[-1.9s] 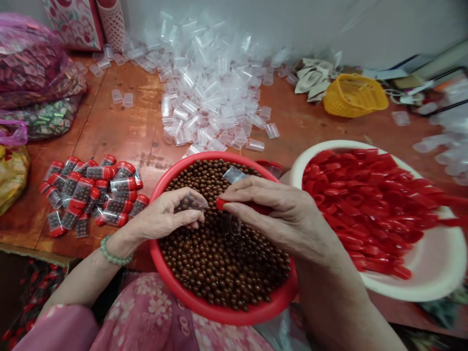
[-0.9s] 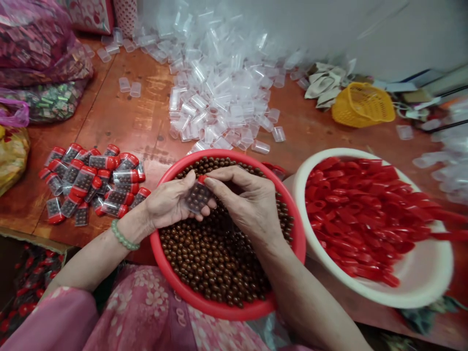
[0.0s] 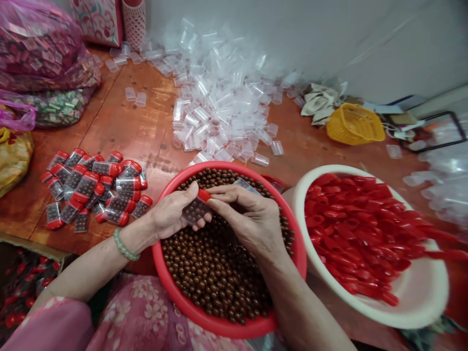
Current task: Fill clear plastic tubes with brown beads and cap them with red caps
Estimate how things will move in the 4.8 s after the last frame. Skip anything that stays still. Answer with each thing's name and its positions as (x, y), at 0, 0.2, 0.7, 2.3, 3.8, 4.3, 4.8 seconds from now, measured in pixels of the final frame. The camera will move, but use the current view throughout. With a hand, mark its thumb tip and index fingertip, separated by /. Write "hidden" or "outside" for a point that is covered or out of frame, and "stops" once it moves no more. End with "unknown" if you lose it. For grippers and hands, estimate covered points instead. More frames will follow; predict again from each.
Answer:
clear plastic tube: (195, 210) (191, 212) (191, 212) (200, 232) hidden hidden hidden
red flip cap: (205, 196) (200, 202) (210, 204) (200, 219) hidden hidden hidden
clear plastic tube: hidden hidden hidden hidden (261, 227) (252, 213) (252, 214)
right hand: (209, 201)/(208, 204) (205, 207)/(203, 214) (223, 212)/(229, 192) (187, 235)/(186, 208) (271, 229)/(261, 226) (260, 223)/(251, 211) (345, 241)/(343, 239)

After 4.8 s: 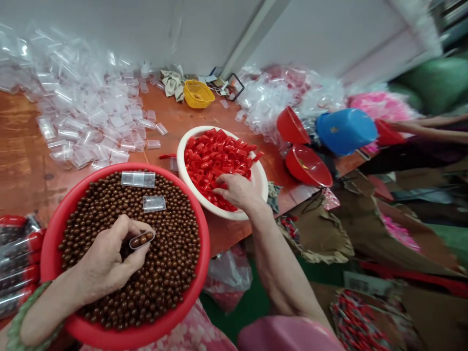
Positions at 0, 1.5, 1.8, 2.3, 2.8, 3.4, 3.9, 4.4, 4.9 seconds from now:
clear plastic tube: (139, 242) (112, 241) (106, 238) (107, 243) (101, 234) (99, 241) (100, 235) (110, 231) (117, 235)
red flip cap: hidden (116, 198) (106, 205) (100, 216) (100, 212) (96, 228) (107, 208) (103, 213) (91, 230)
left hand: (144, 244)/(140, 241) (121, 248)/(126, 238) (117, 246)/(121, 238) (114, 253)/(119, 240) (110, 247)/(116, 233) (110, 250)/(116, 237) (108, 247)/(112, 236) (119, 240)/(124, 231) (121, 244)/(130, 226)
right hand: (217, 187)/(216, 186) (120, 210)/(111, 195) (112, 217)/(99, 206) (105, 225)/(92, 214) (108, 223)/(92, 212) (99, 232)/(98, 233) (106, 215)/(109, 214) (103, 221)/(101, 216) (98, 239)/(93, 238)

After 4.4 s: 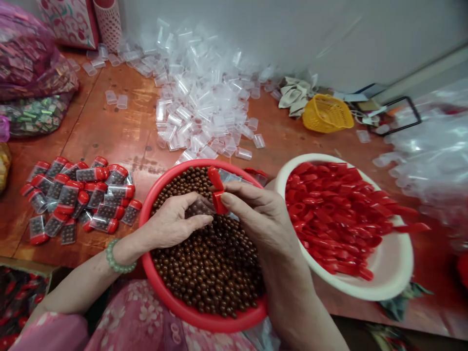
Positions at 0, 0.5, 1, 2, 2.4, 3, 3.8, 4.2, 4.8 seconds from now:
clear plastic tube: (200, 208) (200, 214) (194, 217) (197, 228) (193, 215) (188, 208) (198, 219) (195, 216) hidden
red flip cap: (217, 190) (198, 199) (197, 206) (198, 218) (201, 211) (196, 202) (202, 202) (197, 201) hidden
left hand: (215, 221)/(217, 215) (211, 224)/(219, 213) (210, 231)/(215, 225) (221, 253)/(197, 244) (215, 235)/(201, 230) (213, 221)/(213, 223) unknown
right hand: (216, 197)/(209, 192) (203, 209)/(193, 206) (200, 214)/(190, 213) (199, 220)/(176, 191) (207, 228)/(202, 205) (181, 222)/(190, 189) (183, 226)/(188, 190) (184, 226)/(186, 187) (236, 217)/(235, 201)

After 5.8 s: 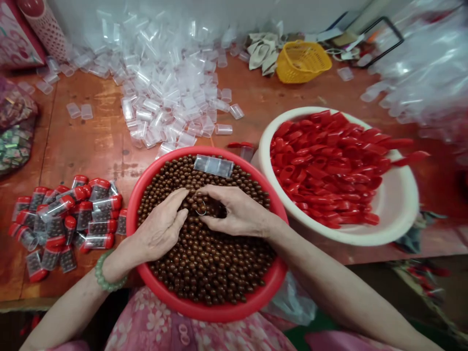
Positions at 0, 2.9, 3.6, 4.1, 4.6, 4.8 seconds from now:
clear plastic tube: (205, 205) (166, 201) (173, 210) (173, 208) (163, 219) (166, 216)
red flip cap: hidden hidden (174, 198) (174, 196) (174, 202) (185, 205)
left hand: (187, 210)/(189, 190) (185, 211)/(186, 190) (193, 218)/(196, 213) (192, 216)/(187, 216) (173, 199)/(179, 214) (172, 193)/(177, 215)
right hand: (204, 215)/(196, 205) (323, 174)/(349, 172) (178, 203)/(177, 202) (178, 198)/(177, 199) (180, 210)/(168, 203) (180, 210)/(173, 196)

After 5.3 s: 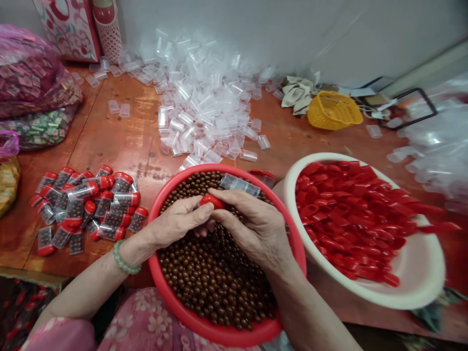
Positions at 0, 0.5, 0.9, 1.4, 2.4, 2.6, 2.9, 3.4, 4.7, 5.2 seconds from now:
clear plastic tube: (205, 216) (203, 214) (200, 221) (197, 224) (94, 187) (94, 201) stops
red flip cap: (212, 202) (207, 202) (209, 205) (197, 210) (105, 182) (105, 194) stops
clear plastic tube: (230, 182) (230, 182) (230, 182) (230, 182) (227, 183) (212, 200) (223, 205) (203, 215) (209, 218) (210, 213)
clear plastic tube: (249, 189) (249, 189) (249, 189) (249, 189) (246, 191) (233, 203) (250, 203) (274, 208) (231, 217) (232, 217)
left hand: (219, 209)/(215, 222) (219, 218)/(219, 220) (208, 196)/(213, 226) (193, 200)/(202, 212) (116, 185)/(108, 173) (202, 214)/(208, 187) (223, 218)/(236, 198) (204, 220)/(214, 206) (215, 233)/(219, 210) (223, 236)/(224, 216)
right hand: (212, 212)/(206, 193) (192, 226)/(201, 189) (193, 222)/(199, 190) (185, 226)/(185, 199) (238, 197)/(240, 187) (227, 210)/(223, 197) (239, 218)/(243, 188) (259, 216)/(262, 184) (234, 224)/(228, 211) (227, 221)/(232, 220)

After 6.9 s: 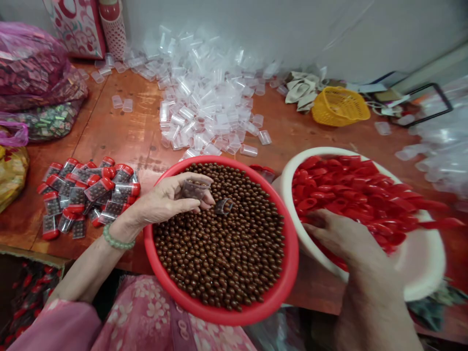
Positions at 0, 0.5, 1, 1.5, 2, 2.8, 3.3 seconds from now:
clear plastic tube: (193, 191) (189, 199) (184, 198) (183, 199) (177, 197) (189, 196) (189, 199)
red flip cap: hidden hidden hidden (210, 237) (203, 204) (215, 200) (208, 201)
left hand: (207, 212)/(219, 188) (203, 214)/(211, 191) (198, 215)/(205, 190) (202, 219)/(207, 198) (204, 215)/(198, 200) (221, 207)/(216, 200) (210, 219)/(211, 206)
right hand: (305, 223)/(305, 224) (305, 227)/(299, 223) (342, 219)/(349, 223) (225, 247)/(219, 245) (220, 210)/(223, 208) (221, 200)/(226, 197) (213, 205)/(209, 195)

